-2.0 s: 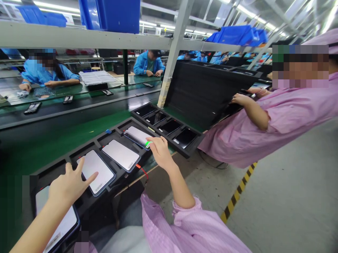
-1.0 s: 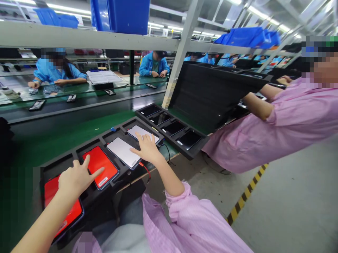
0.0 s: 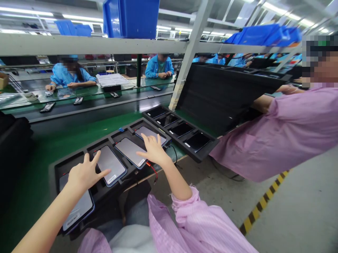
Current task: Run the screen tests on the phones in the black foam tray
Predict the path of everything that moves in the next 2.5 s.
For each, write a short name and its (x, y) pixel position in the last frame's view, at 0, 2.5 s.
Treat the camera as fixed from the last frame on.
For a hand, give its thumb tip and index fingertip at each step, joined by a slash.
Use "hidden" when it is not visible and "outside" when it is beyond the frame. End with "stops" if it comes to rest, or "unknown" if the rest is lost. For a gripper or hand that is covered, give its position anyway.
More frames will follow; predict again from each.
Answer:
left hand: (108, 167)/(100, 152) (68, 212)/(43, 199)
right hand: (137, 153)/(142, 134) (133, 171)/(131, 167)

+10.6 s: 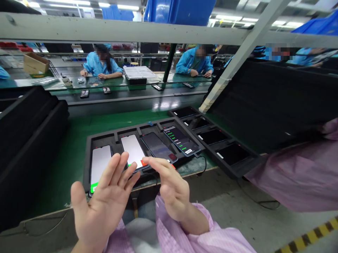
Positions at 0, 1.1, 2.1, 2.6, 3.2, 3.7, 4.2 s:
left hand: (72, 181)/(113, 157) (96, 182)/(79, 169) (87, 179)/(82, 168) (83, 165)/(90, 170) (96, 165)/(101, 160) (113, 145)/(114, 140) (80, 151)/(81, 147)
right hand: (159, 186)/(146, 163) (135, 172)/(133, 168) (200, 151)/(188, 151) (191, 134)/(184, 143) (193, 135)/(179, 142) (176, 131)/(171, 134) (179, 135)/(173, 132)

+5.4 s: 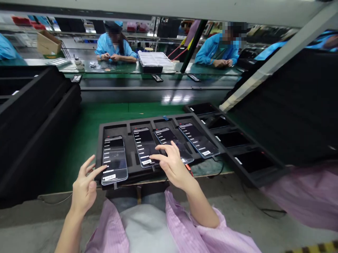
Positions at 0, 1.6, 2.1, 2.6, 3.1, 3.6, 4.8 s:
right hand: (160, 161)/(148, 158) (220, 148)/(205, 146) (219, 155)/(205, 151) (181, 165)/(175, 159) (149, 168)/(147, 160) (152, 162)/(149, 156) (215, 153)/(203, 148)

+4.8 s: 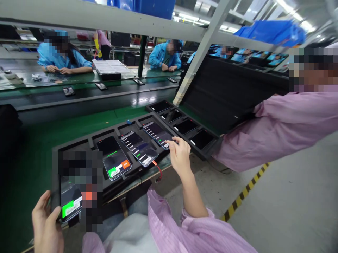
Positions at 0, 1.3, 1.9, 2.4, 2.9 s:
right hand: (171, 144)/(163, 142) (177, 147)/(170, 143) (170, 147)/(165, 143) (150, 161)/(144, 157) (122, 183)/(118, 173)

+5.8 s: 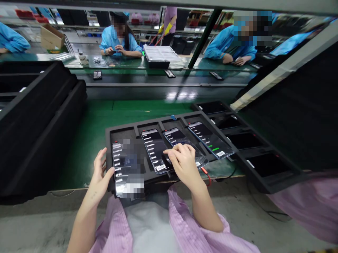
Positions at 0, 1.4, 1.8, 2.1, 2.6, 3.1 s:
right hand: (170, 152)/(163, 156) (170, 150)/(162, 147) (155, 147)/(153, 143) (187, 145)/(182, 144) (199, 151)/(189, 153) (197, 151)/(189, 149)

